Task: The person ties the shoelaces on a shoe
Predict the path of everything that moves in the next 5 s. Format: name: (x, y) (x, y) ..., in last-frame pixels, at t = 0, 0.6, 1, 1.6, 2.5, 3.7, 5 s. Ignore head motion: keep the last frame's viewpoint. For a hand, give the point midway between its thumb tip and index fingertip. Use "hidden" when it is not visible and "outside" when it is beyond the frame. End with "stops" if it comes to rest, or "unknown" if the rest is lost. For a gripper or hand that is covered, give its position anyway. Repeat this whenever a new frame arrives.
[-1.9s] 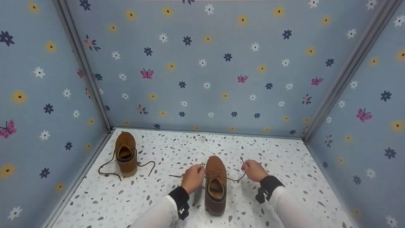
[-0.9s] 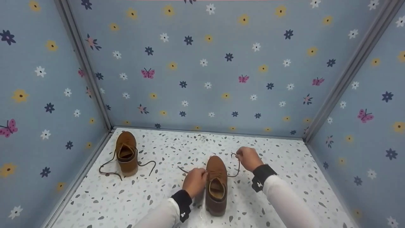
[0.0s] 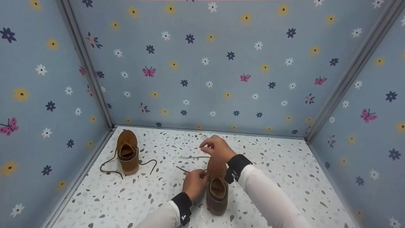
left hand: (204, 172) (204, 172) (203, 171) (201, 171) (201, 170) (189, 170) (186, 171)
right hand: (199, 144) (223, 143) (225, 154) (210, 172) (210, 175) (211, 171) (213, 169)

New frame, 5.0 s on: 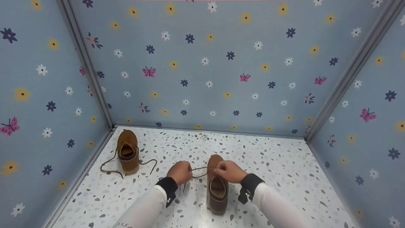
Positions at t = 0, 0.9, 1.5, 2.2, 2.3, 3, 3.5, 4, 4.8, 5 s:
brown shoelace: (210, 172) (212, 171) (214, 171) (217, 173) (217, 172) (217, 170) (216, 171) (217, 171) (220, 173) (220, 173)
left hand: (186, 171) (193, 168) (201, 171) (211, 181) (207, 176) (208, 164) (209, 168) (211, 170) stops
right hand: (213, 169) (215, 165) (216, 165) (217, 166) (216, 166) (218, 165) (218, 164) (218, 165) (221, 159) (224, 158)

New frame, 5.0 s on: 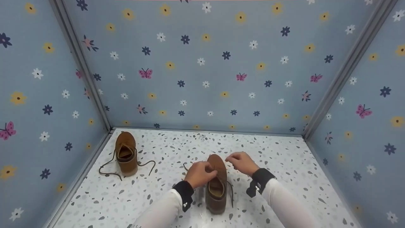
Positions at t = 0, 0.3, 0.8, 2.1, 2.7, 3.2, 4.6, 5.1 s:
right hand: (222, 157) (223, 161) (215, 174) (218, 172) (218, 171) (214, 169) (215, 171) (215, 172)

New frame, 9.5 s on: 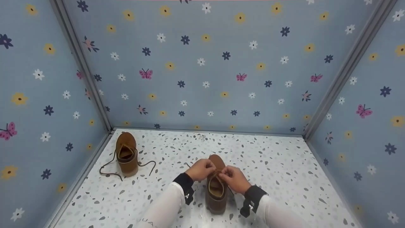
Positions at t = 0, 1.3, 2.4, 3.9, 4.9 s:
left hand: (210, 167) (208, 166) (206, 164) (206, 165) (202, 166)
right hand: (216, 172) (213, 173) (219, 170) (221, 170) (223, 169)

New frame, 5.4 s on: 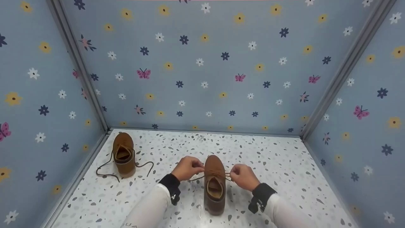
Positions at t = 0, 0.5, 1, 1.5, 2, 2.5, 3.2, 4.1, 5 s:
left hand: (199, 166) (200, 166) (199, 167) (198, 167) (198, 168) (198, 168) (192, 170) (191, 172) (194, 171)
right hand: (228, 172) (221, 174) (226, 171) (225, 171) (230, 169) (232, 169) (235, 169) (235, 172) (232, 171)

